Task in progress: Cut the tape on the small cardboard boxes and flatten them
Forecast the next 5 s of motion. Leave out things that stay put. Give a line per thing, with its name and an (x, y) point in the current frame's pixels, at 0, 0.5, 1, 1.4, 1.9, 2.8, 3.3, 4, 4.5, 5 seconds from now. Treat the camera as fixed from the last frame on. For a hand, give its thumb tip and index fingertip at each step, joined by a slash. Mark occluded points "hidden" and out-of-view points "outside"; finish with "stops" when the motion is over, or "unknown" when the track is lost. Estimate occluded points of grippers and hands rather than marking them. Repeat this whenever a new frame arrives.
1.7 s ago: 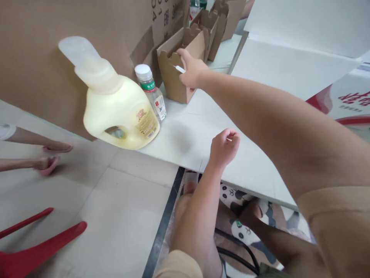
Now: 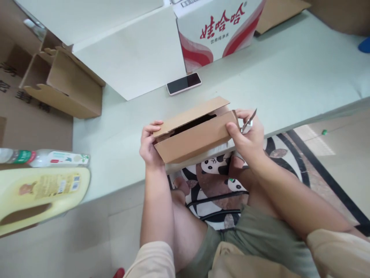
white utility knife: (247, 124) (246, 119) (252, 116) (235, 126) (220, 131) (217, 135) (216, 138) (222, 132) (220, 125) (217, 125)
small brown cardboard box: (195, 134) (199, 138) (201, 134) (160, 125) (168, 107) (178, 116) (177, 119) (174, 119) (172, 118) (171, 118)
left hand: (155, 130)/(157, 133) (169, 147)/(181, 137) (194, 163)/(188, 130) (140, 141)/(146, 136) (144, 130)/(159, 125) (159, 129)/(154, 119) (182, 136)/(180, 124) (182, 134)/(178, 122) (209, 120)/(202, 107) (205, 121)/(201, 109)
right hand: (228, 122)/(231, 122) (225, 120)/(227, 117) (233, 113)/(232, 112) (230, 108)/(222, 122) (216, 119)/(215, 127) (211, 124)/(211, 136) (209, 128)/(211, 139) (219, 133)/(226, 142) (221, 129)/(208, 122) (218, 130)/(206, 127)

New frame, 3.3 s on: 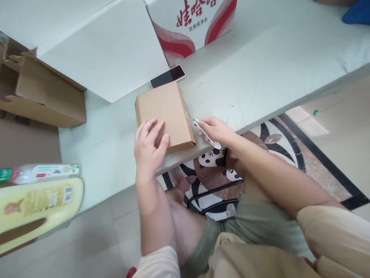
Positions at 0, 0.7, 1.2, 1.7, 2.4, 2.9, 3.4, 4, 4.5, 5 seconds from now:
white utility knife: (204, 132) (211, 124) (211, 118) (208, 119) (204, 120) (205, 124) (211, 117) (209, 105) (215, 104) (215, 104)
small brown cardboard box: (165, 117) (171, 116) (172, 117) (171, 116) (170, 116) (169, 115) (171, 114) (176, 114) (166, 113) (179, 99)
left hand: (167, 135)/(165, 122) (167, 133)/(163, 121) (194, 114)/(186, 102) (191, 116)/(185, 104) (190, 118)/(189, 105) (192, 115)/(189, 106) (194, 114)/(190, 105) (174, 113)/(167, 96) (151, 149)/(142, 141) (169, 135)/(150, 126)
right hand: (196, 123)/(199, 133) (207, 126)/(215, 135) (209, 122)/(196, 116) (205, 124)/(193, 122) (202, 125)/(191, 124) (204, 128)/(192, 127) (209, 122)/(197, 118) (206, 117)/(199, 101) (201, 131)/(191, 123) (194, 123)/(191, 105)

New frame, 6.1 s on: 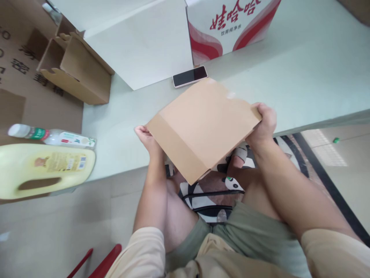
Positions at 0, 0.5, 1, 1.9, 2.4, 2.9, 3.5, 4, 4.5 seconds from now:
small brown cardboard box: (202, 130) (183, 97) (205, 105) (190, 140) (181, 161) (168, 119) (182, 109) (243, 101) outside
left hand: (155, 122)/(148, 130) (156, 122)/(158, 125) (167, 129)/(165, 120) unknown
right hand: (260, 101)/(250, 114) (249, 101)/(242, 102) (233, 107)/(233, 107) (228, 110)/(224, 107) (222, 117)/(220, 121) (235, 100)/(228, 107) (232, 104)/(227, 107) (285, 113)/(280, 111) outside/(311, 22)

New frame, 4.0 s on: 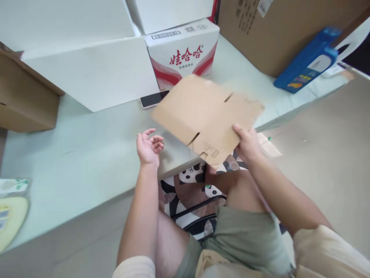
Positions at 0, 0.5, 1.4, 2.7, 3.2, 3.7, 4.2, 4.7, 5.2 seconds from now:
white utility knife: (196, 126) (196, 126) (140, 119) (182, 139) (199, 129) (209, 129) (212, 127) (200, 141) (204, 143)
small brown cardboard box: (207, 118) (247, 29) (231, 58) stops
small brown cardboard box: (26, 97) (26, 97) (26, 97) (159, 132) (170, 132) (177, 136) (164, 126) (159, 123) (176, 127)
left hand: (139, 132)/(154, 130) (141, 130)/(155, 134) (93, 160)/(99, 165) (37, 186)/(59, 163) (121, 144)/(125, 134) (138, 142)/(121, 123) (118, 141)/(120, 131) (129, 137)/(144, 140) (161, 149)/(162, 162)
right hand: (234, 126)/(231, 125) (240, 41)/(234, 71) (149, 127)/(148, 123) (167, 138)/(169, 127) (189, 128)/(184, 127) (193, 134)/(194, 117) (197, 128)/(195, 118) (186, 142)/(179, 123) (192, 144)/(180, 132)

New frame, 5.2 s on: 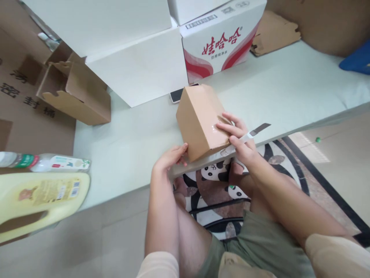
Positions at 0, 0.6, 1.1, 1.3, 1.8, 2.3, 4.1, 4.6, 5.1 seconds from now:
white utility knife: (244, 139) (221, 156) (232, 128) (228, 123) (248, 150) (239, 158) hidden (253, 137) (233, 138)
small brown cardboard box: (203, 121) (185, 133) (187, 135) (186, 134) (186, 135) (184, 135) (202, 145) (199, 143) (196, 131)
left hand: (191, 143)/(191, 155) (173, 137)/(173, 123) (171, 136)/(172, 125) (171, 136)/(172, 125) (170, 136)/(172, 124) (170, 136)/(172, 124) (190, 141)/(195, 129) (182, 141)/(187, 131) (178, 135)/(178, 130)
right hand: (229, 139)/(216, 126) (205, 161)/(190, 149) (231, 119)/(235, 122) (227, 125)/(227, 121) (225, 144)/(214, 140) (207, 153)/(204, 149) unknown

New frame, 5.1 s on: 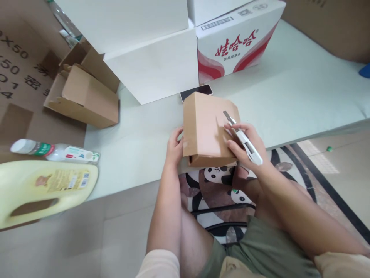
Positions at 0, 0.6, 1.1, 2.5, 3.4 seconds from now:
white utility knife: (244, 140) (245, 138) (253, 129) (247, 130) (249, 128)
small brown cardboard box: (209, 130) (208, 129) (203, 122) stops
left hand: (187, 134)/(187, 129) (183, 133)/(183, 130) (180, 132)/(176, 131) (178, 130)/(176, 134) (181, 129)/(177, 134)
right hand: (226, 143)/(228, 129) (231, 139)/(232, 125) (236, 131)/(243, 117) (232, 132)/(236, 119) (230, 134)/(239, 120)

